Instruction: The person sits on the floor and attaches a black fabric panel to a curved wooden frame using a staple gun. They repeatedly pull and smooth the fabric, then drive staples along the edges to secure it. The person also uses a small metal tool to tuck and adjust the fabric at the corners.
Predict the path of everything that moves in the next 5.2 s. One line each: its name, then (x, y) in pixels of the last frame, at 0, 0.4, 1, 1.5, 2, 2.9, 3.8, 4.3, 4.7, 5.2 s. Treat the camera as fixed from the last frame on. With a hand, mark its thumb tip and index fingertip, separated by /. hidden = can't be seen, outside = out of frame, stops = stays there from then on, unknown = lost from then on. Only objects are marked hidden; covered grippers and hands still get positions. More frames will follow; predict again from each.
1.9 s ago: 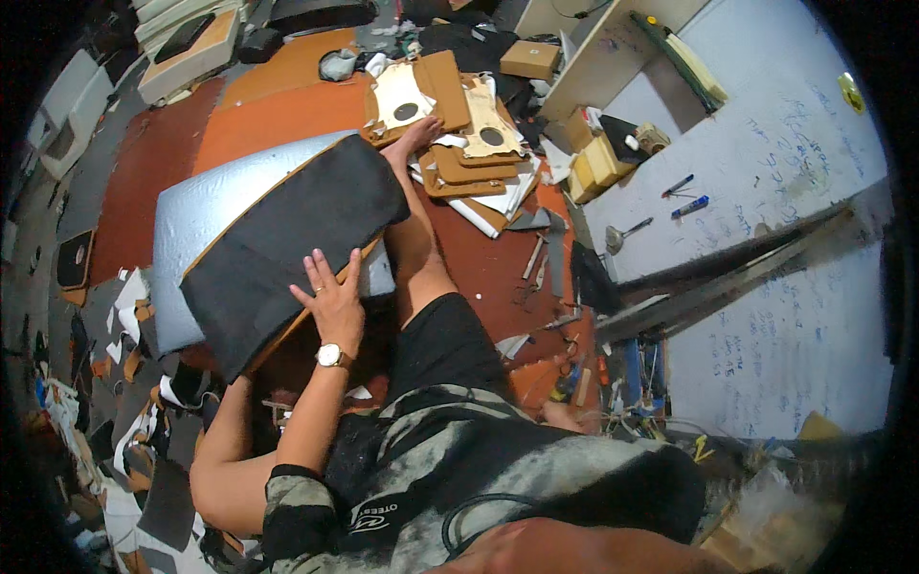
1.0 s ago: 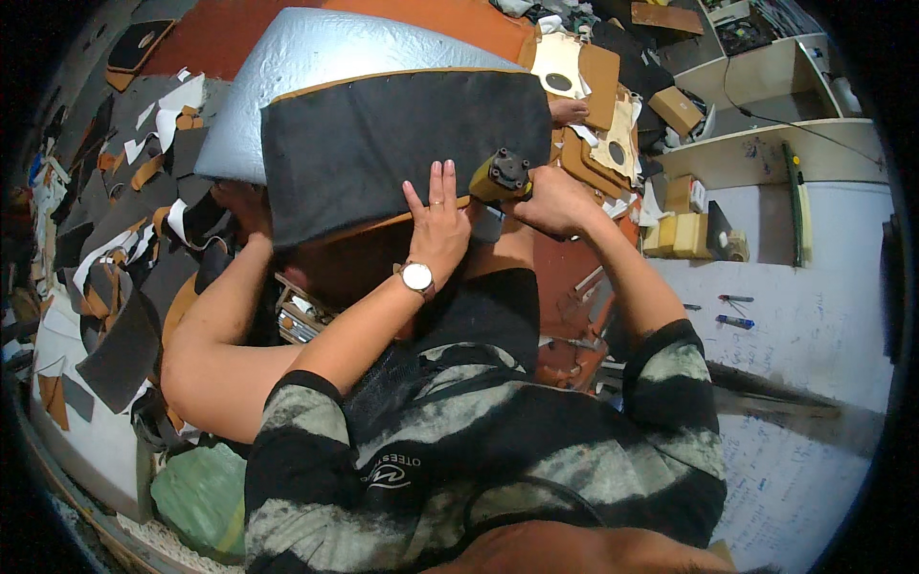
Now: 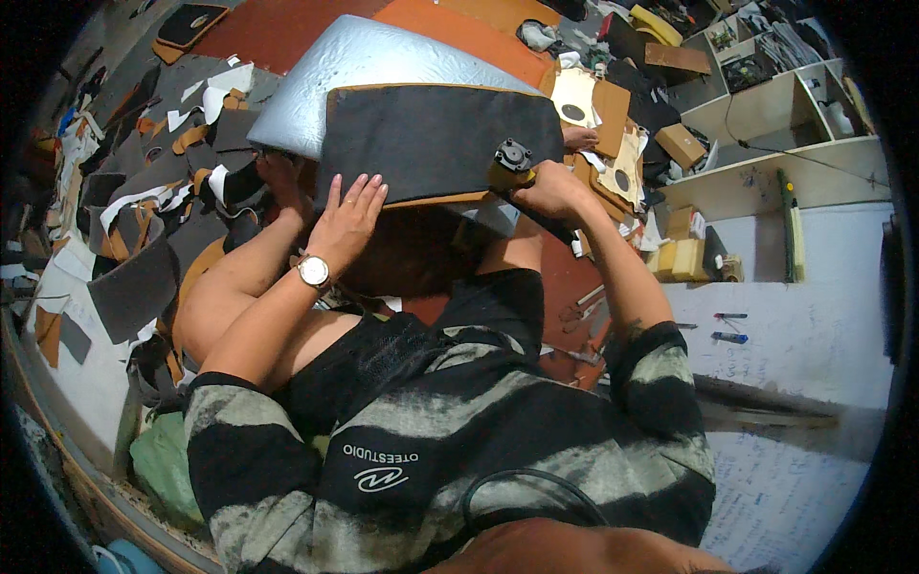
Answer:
tan upholstered panel with black fabric backing: (438, 142) (430, 142) (435, 142) (457, 122) (475, 133) (471, 141) (474, 133) stops
yellow and black pneumatic staple gun: (523, 178) (496, 175) (496, 193) (547, 333) hidden hidden hidden hidden hidden hidden
left hand: (365, 215)/(380, 186) (362, 214)/(381, 186) (360, 205)/(371, 177) (478, 213)/(474, 194) (390, 179)/(368, 187) (389, 213)/(375, 206) (386, 193)/(383, 197) (396, 184)/(384, 203) (415, 192)/(438, 135) (441, 227)/(473, 210)
right hand: (517, 197)/(535, 194) (487, 197)/(510, 192) (487, 212)/(492, 200) (540, 336)/(546, 328) (528, 237)/(526, 247) (508, 232)/(500, 249) (509, 223)/(505, 227) (506, 220)/(508, 237) (500, 225)/(508, 239) (555, 279)/(556, 285)

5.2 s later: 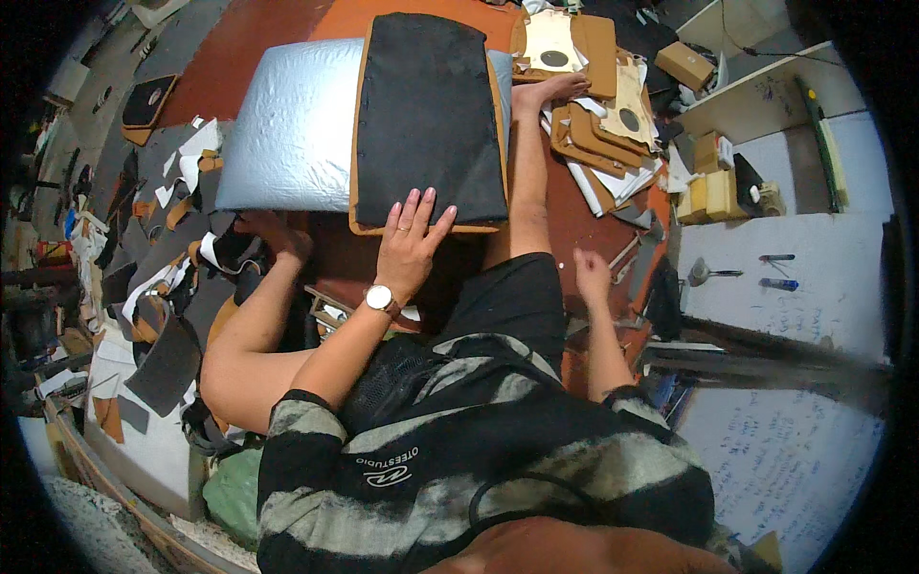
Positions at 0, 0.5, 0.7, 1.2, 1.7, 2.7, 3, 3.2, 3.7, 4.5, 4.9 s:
tan upholstered panel with black fabric backing: (429, 119) (421, 121) (422, 123) (422, 120) (418, 116) (417, 117) (420, 118) (417, 119) (415, 115) stops
yellow and black pneumatic staple gun: hidden hidden hidden hidden (547, 203) (496, 202) (497, 201) (489, 199) (443, 198) (402, 197) (388, 202)
left hand: (425, 234)/(452, 209) (427, 238)/(458, 213) (431, 234)/(460, 210) (436, 233)/(464, 213) (444, 229)/(467, 207) (372, 208)/(364, 228) (375, 208)/(369, 227) (371, 206)/(365, 210) (382, 211)/(382, 204) stops
right hand: (575, 249)/(579, 254) (532, 335)/(538, 337) (533, 335)/(540, 336) (551, 312)/(553, 312) (549, 230)/(552, 221) (498, 230)/(498, 214) (499, 229)/(498, 213) (496, 223)/(498, 214) (458, 227)/(470, 214) (421, 224)/(433, 211) (409, 229)/(423, 211)

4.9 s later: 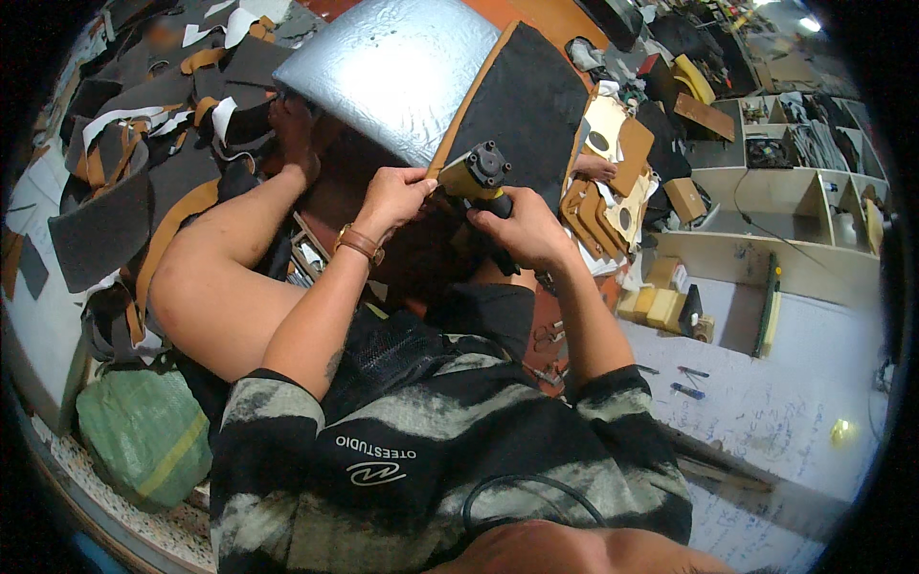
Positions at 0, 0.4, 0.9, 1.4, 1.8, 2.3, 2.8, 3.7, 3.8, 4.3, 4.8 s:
tan upholstered panel with black fabric backing: (514, 119) (514, 119) (513, 121) (512, 120) (512, 120) (493, 111) stops
yellow and black pneumatic staple gun: (481, 187) (487, 182) (502, 148) (502, 159) (552, 180) (550, 110) (550, 118) stops
left hand: (432, 183)/(433, 175) (437, 181)/(433, 177) (445, 179)/(430, 182) (441, 187)/(431, 185) (424, 164)/(408, 164) (434, 164)/(445, 134) (435, 201)/(459, 161) (427, 198)/(452, 174) (429, 193)/(454, 165) (422, 193)/(451, 174) (425, 202)/(453, 184)
right hand: (476, 219)/(482, 208) (482, 214)/(485, 209) (494, 165)/(500, 174) (494, 183)/(496, 185) (538, 191)/(536, 186) (526, 134)/(531, 107) (467, 200)/(464, 174) (455, 203)/(458, 189) (452, 202)/(457, 186) (450, 205)/(452, 192) (458, 221)/(460, 202)

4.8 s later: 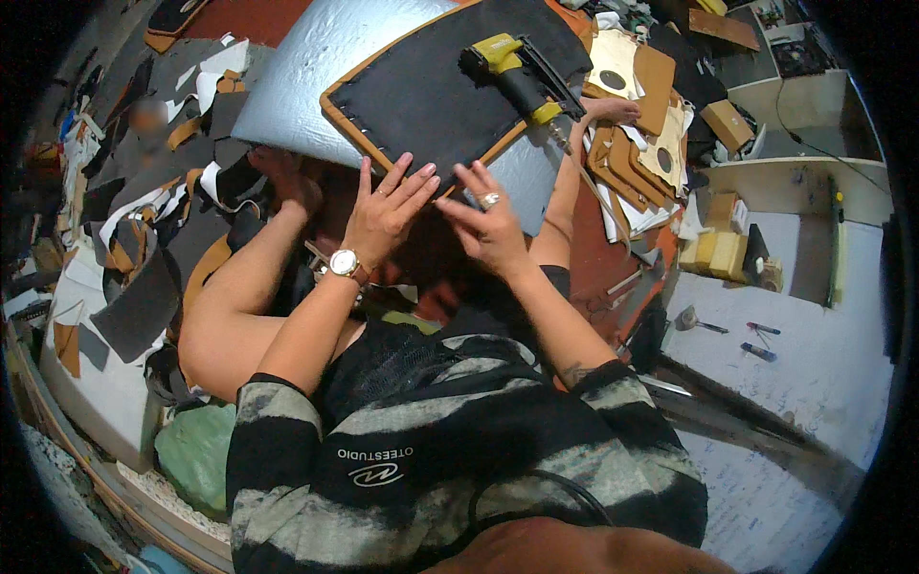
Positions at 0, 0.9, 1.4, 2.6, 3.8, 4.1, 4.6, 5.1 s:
yellow and black pneumatic staple gun: (518, 75) (518, 75) (518, 75) (552, 111) (503, 184) (491, 187) (484, 173) (462, 159)
left hand: (415, 204)/(437, 179) (429, 197)/(431, 181) (431, 202)/(436, 166) (428, 209)/(449, 196) (435, 203)/(444, 177) (434, 200)/(441, 172) (422, 194)/(431, 161) (423, 191)/(381, 121)
right hand: (453, 215)/(446, 197) (448, 196)/(442, 183) (445, 197)/(441, 183) (554, 141)/(549, 127) (511, 204)/(518, 191) (497, 206)/(511, 198) (491, 196)/(501, 181) (467, 184)/(484, 170)

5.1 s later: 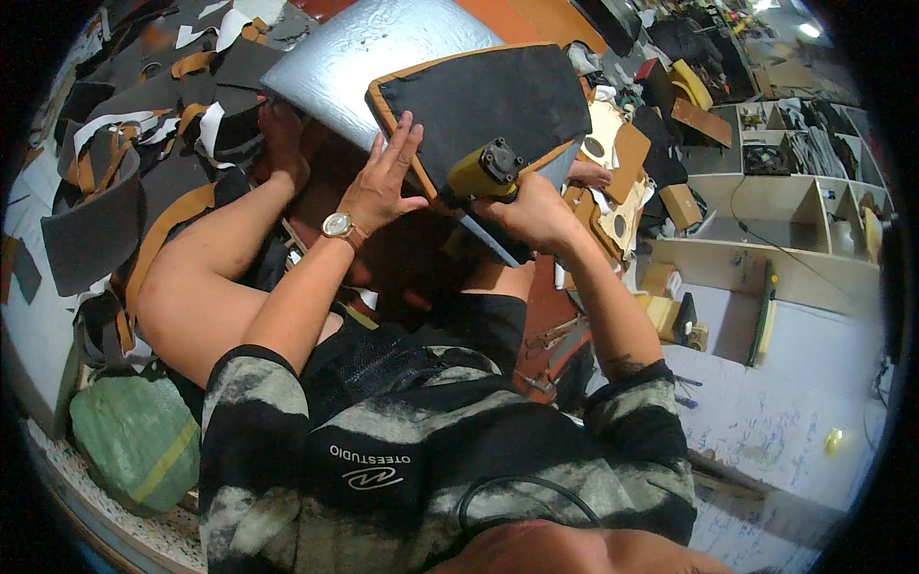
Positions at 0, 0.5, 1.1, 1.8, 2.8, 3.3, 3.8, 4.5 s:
tan upholstered panel with black fabric backing: (480, 121) (484, 117) (488, 108) (471, 122) (472, 133) (467, 130) (472, 132) (471, 137)
yellow and black pneumatic staple gun: (487, 184) (486, 169) (518, 337) hidden hidden hidden hidden hidden
left hand: (424, 202)/(421, 124) (423, 203)/(409, 121) (429, 201)/(443, 183) (399, 185)/(384, 180) (396, 205)/(402, 153) (382, 219)/(415, 198) (385, 214)/(410, 202) (383, 221)/(413, 208)
right hand: (480, 207)/(491, 199) (477, 191)/(487, 180) (508, 339)/(514, 336) (514, 200)/(526, 204) (480, 253)/(490, 224) (481, 250)/(484, 232) (499, 255)/(495, 237) (499, 261)/(494, 240)

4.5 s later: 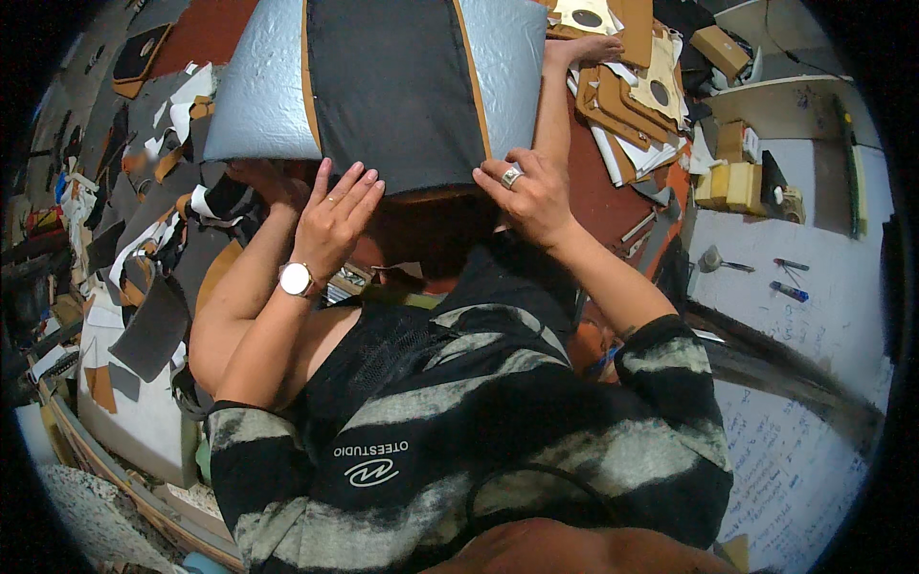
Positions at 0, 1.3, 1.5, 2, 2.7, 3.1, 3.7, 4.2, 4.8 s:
tan upholstered panel with black fabric backing: (395, 86) (397, 55) outside outside (398, 74) (413, 48) outside outside outside
left hand: (360, 207)/(380, 182) (414, 148)/(443, 118) (395, 27)/outside outside (413, 189)/(437, 145) (405, 141)/(443, 91) unknown
right hand: (497, 192)/(480, 172) (507, 141)/(497, 124) (513, 24)/outside outside (485, 189)/(496, 139) (517, 138)/(534, 95) unknown

